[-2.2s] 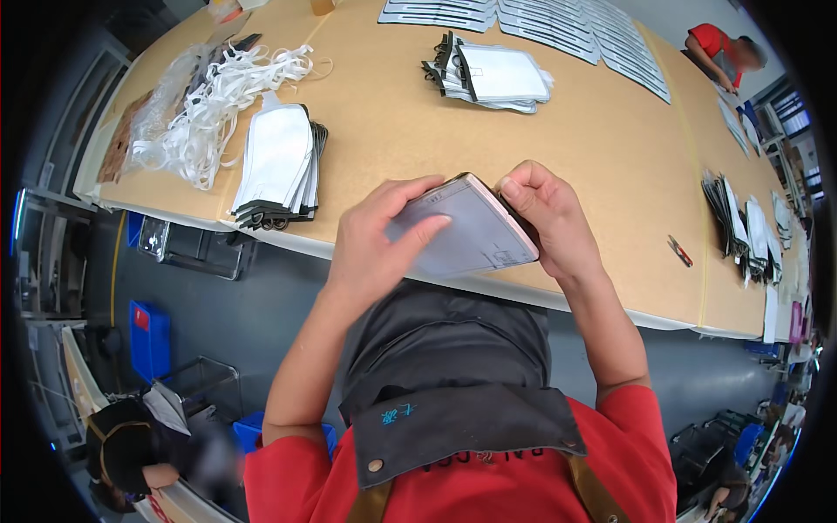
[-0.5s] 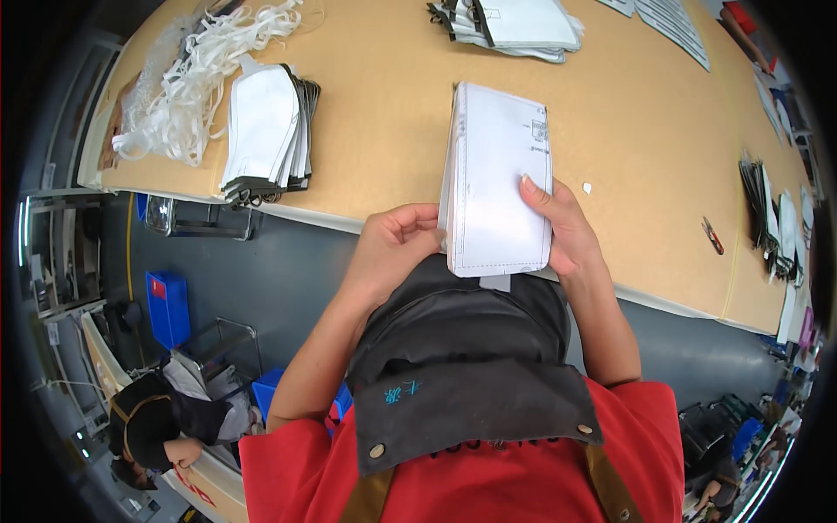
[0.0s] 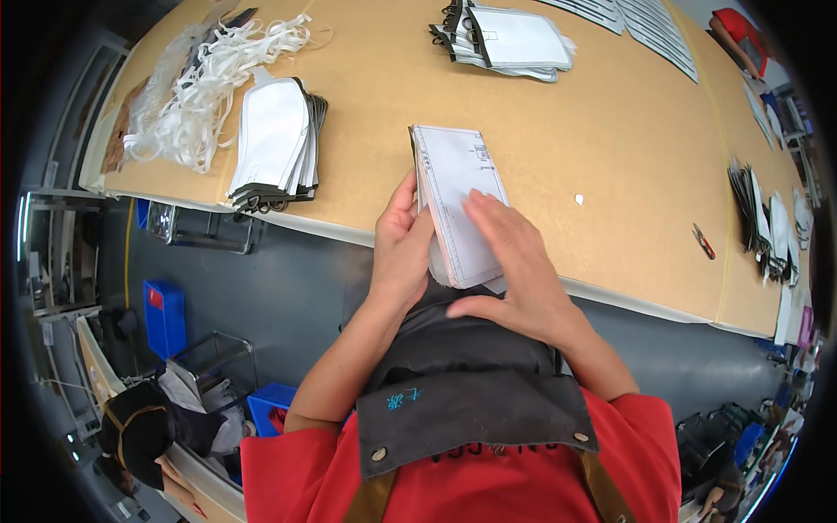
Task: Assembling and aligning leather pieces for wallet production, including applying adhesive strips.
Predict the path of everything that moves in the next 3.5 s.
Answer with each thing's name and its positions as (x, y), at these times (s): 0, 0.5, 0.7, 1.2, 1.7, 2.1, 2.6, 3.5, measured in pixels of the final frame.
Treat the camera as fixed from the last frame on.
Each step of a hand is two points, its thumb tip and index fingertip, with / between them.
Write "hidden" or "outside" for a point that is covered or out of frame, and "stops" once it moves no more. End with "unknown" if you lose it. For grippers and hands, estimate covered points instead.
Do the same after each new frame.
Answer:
white template block with pink edges: (463, 204) (461, 207) (462, 203) (473, 211) (474, 211) (464, 207) (465, 207) (492, 170)
dark leather piece with white backing and loop: (437, 222) (447, 224) (448, 217) (446, 240) (446, 234) (445, 231) (443, 231) (451, 227)
left hand: (442, 198)/(433, 163) (445, 206)/(436, 167) (446, 204)/(438, 163) (421, 182)/(410, 159) (417, 176)/(415, 158) (418, 171)/(417, 155) (413, 169)/(412, 155) (471, 215)/(475, 181)
right hand: (452, 312)/(471, 205) (479, 261)/(477, 207) (485, 244)/(477, 198) (484, 263)/(455, 222) (498, 260)/(465, 210) (496, 259)/(467, 205) (493, 250)/(472, 199) (509, 202)/(514, 164)

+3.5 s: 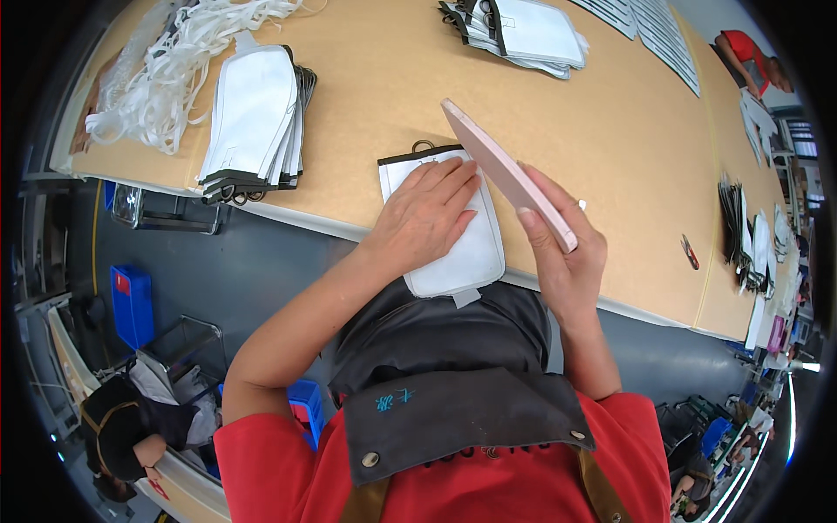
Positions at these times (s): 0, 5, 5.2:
white template block with pink edges: (507, 174) (657, 200) (657, 200)
dark leather piece with white backing and loop: (447, 225) (492, 202) (492, 202)

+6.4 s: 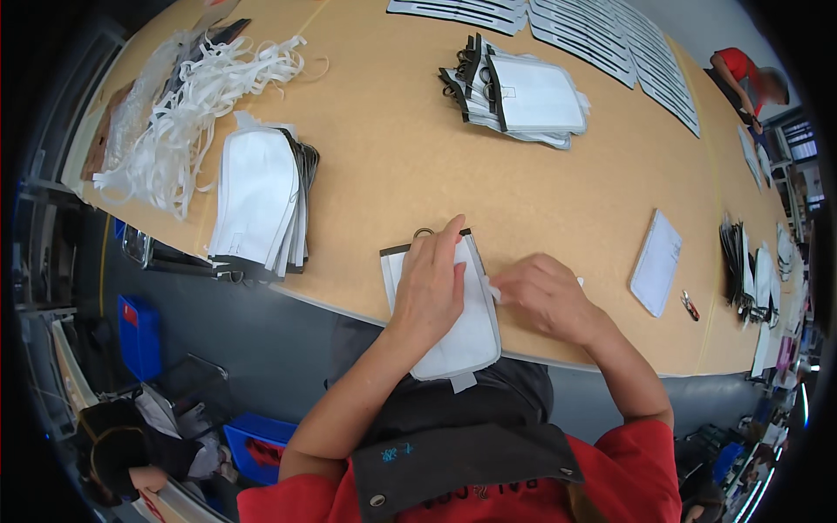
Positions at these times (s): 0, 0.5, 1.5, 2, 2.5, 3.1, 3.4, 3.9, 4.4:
left hand: (457, 266)/(461, 219) (478, 288)/(480, 274) (473, 281)/(469, 273) (471, 275)/(460, 265) (459, 245)/(450, 241) (462, 236)/(453, 231) (468, 275)/(464, 265) (410, 310)/(406, 284) (392, 329)/(393, 302)
right hand: (507, 295)/(507, 293) (500, 298)/(504, 280) (495, 343)/(489, 319) (495, 342)/(489, 319) (493, 342)/(489, 319) (497, 341)/(489, 319) (501, 335)/(495, 313) (423, 276)/(404, 258) (489, 298)/(469, 279)

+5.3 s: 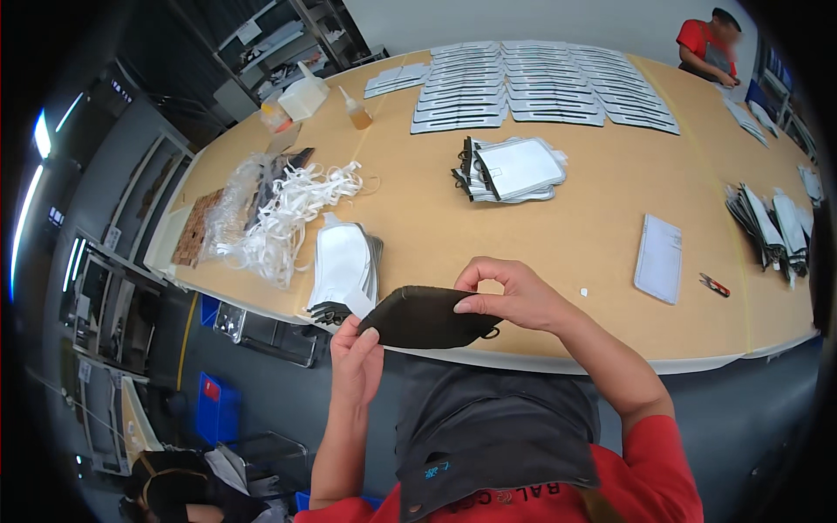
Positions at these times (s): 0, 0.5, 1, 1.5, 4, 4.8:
white template block with pink edges: (659, 259) (659, 259) (659, 259) (659, 259) (655, 255) (561, 307)
dark leather piece with white backing and loop: (429, 318) (436, 304) (442, 304) (494, 294) (516, 169) (516, 169)
left hand: (377, 331)/(377, 318) (378, 299)/(388, 279) (393, 298)/(403, 279) (446, 321)/(442, 294) (566, 353)/(576, 317) (536, 267)/(538, 239)
right hand: (460, 309)/(461, 300) (482, 305)/(473, 290) (475, 310)/(472, 297) (513, 278)/(507, 262) (635, 269)/(669, 227) (566, 357)/(583, 273)

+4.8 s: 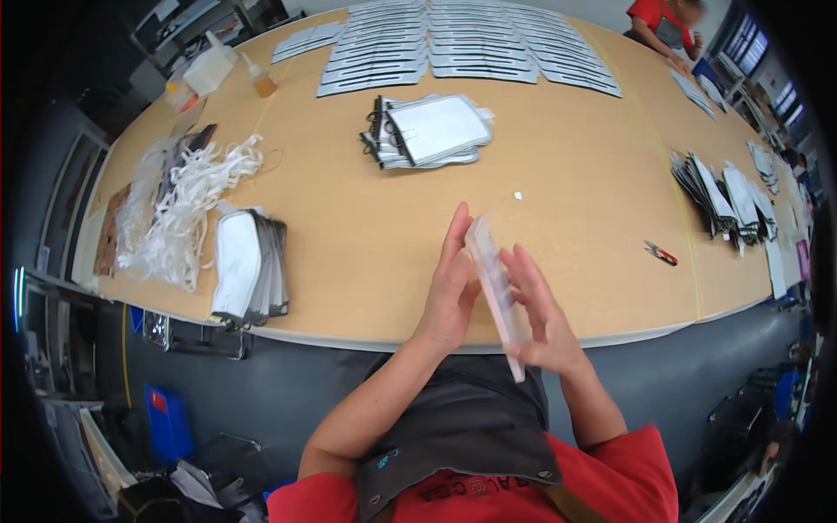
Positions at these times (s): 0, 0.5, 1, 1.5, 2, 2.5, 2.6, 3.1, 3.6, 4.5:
white template block with pink edges: (494, 295) (438, 374) (437, 379) (439, 379) (439, 380) (445, 379) (448, 381) (449, 382) (446, 381) (403, 335)
left hand: (460, 252)/(462, 212) (410, 353)/(410, 296) (426, 378)/(407, 303) (437, 378)/(411, 305) (442, 382)/(415, 306) (463, 389)/(425, 303) (466, 390)/(427, 304) (466, 394)/(433, 310) (461, 390)/(425, 308) (375, 354)/(336, 284)
right hand: (504, 349)/(517, 249) (422, 422)/(431, 331) (418, 425)/(431, 336) unknown

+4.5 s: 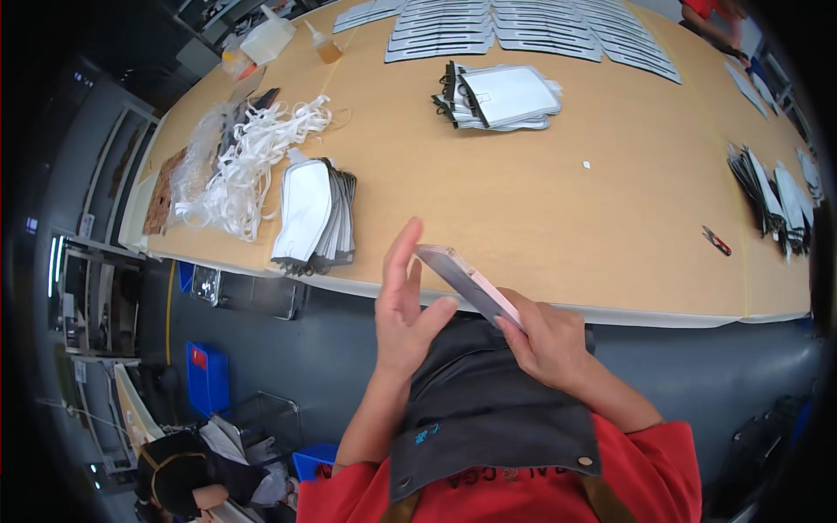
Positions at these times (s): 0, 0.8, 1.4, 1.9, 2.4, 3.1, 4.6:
white template block with pink edges: (471, 288) (483, 267) (516, 236) stops
long white tape strip: hidden hidden hidden (315, 128) (339, 122) (463, 112) (596, 242)
tangled bunch of white strips: (251, 162) (251, 162) (251, 162) (251, 162) (270, 163) (271, 159) (260, 159)
left hand: (446, 298)/(410, 228) (468, 288)/(410, 230) (470, 283)/(459, 253) (282, 187)/(272, 167) (305, 155)/(300, 123) (286, 168)/(279, 138) (519, 213)/(527, 237)
right hand: (503, 321)/(503, 291) (516, 280)/(513, 247) (396, 151)/(400, 141) (324, 129)/(330, 122) (366, 112)/(379, 117) (531, 118)/(531, 128) (622, 231)/(621, 212)

